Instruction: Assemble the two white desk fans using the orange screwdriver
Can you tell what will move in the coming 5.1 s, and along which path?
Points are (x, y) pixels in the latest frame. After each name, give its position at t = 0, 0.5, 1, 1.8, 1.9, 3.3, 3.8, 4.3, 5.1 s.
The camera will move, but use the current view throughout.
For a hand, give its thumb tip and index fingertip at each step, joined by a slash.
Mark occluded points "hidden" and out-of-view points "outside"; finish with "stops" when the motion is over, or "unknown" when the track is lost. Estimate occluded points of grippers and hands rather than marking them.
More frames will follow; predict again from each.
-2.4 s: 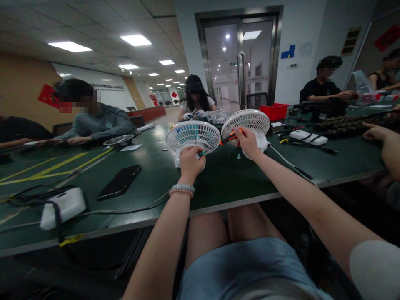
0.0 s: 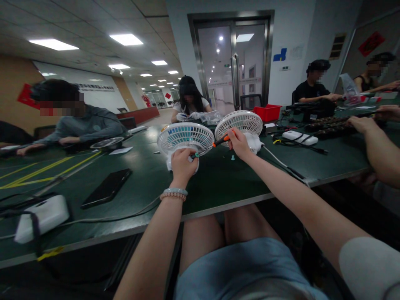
right hand: (229, 131)/(228, 137) (229, 130)/(226, 135) (227, 132)/(224, 132) (232, 134)/(225, 132) (232, 133)/(225, 131) (230, 130)/(223, 133) (228, 130)/(226, 132) (230, 130)/(225, 129) (228, 131)/(226, 132)

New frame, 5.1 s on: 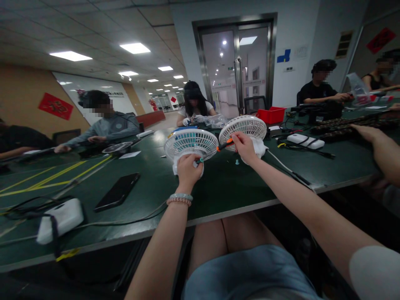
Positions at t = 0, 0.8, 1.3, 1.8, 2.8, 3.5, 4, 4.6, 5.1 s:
right hand: (233, 136)/(230, 137) (232, 138)/(229, 142) (232, 140)/(230, 141) (231, 137)/(230, 142) (233, 136)/(231, 141) (233, 137)/(231, 141) (232, 135)/(231, 140) (232, 136)/(231, 141) (230, 141)/(233, 146)

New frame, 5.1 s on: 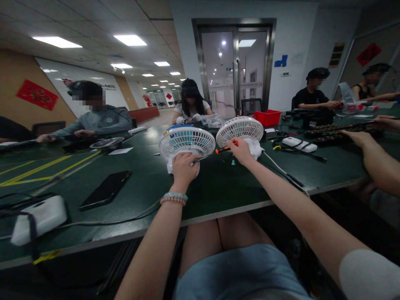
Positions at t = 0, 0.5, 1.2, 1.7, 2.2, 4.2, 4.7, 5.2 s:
orange and black screwdriver: (227, 148) (229, 174) (236, 174) stops
white desk fan with blue blades: (187, 148) (186, 149) (187, 148) (186, 148) (187, 149) (188, 152) (196, 152) (190, 150)
left hand: (197, 161)/(200, 158) (198, 162)/(202, 160) (198, 162)/(201, 160) (197, 162)/(201, 159) (197, 162)/(200, 157) (177, 157)/(162, 156) (188, 156)/(169, 152) (187, 156)/(163, 151)
right hand: (228, 141)/(230, 147) (227, 176)/(231, 177) (230, 176)/(229, 172) (229, 176)/(232, 173) (228, 174)/(232, 172) (197, 169)/(198, 160) unknown

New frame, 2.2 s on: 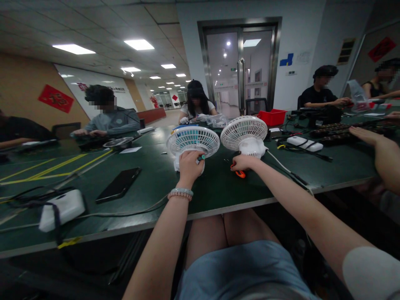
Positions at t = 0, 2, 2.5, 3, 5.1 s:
white desk fan with blue blades: (193, 147) (193, 150) (201, 150) (196, 148) (191, 150)
left hand: (202, 160)/(204, 155) (183, 154)/(169, 154) (193, 154)/(176, 150) (193, 153)/(170, 148) (177, 157)/(179, 152)
right hand: (232, 171)/(235, 169) (202, 166)/(202, 157) unknown

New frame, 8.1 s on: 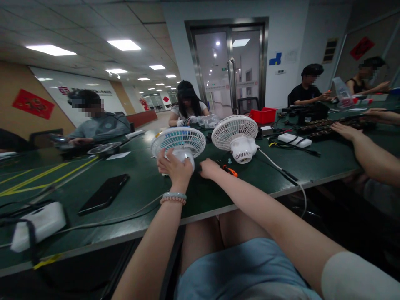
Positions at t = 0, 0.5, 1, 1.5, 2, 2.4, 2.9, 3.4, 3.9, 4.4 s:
orange and black screwdriver: (229, 170) (224, 170) (218, 170) (218, 172) (208, 171) (199, 170) stops
small teal screw: (229, 160) (229, 160) (229, 160) (229, 160) (227, 157) (225, 154) (223, 150) (227, 149) stops
left hand: (187, 161)/(173, 150) (219, 172)/(222, 163) (221, 171)/(216, 173) (222, 167)/(221, 168) (221, 159)/(221, 159) (219, 160)/(221, 162) (220, 153)/(221, 150) (226, 152)/(223, 148) (222, 165)/(226, 163) (229, 154)/(228, 147)
right hand: (199, 173)/(201, 168) (228, 172)/(228, 167) (219, 184)/(216, 169) (230, 150)/(230, 151) (230, 158)/(227, 160) (228, 160)/(230, 164) (229, 154)/(225, 154) (230, 151)/(226, 149) (230, 151)/(226, 149) (231, 152)/(229, 150)

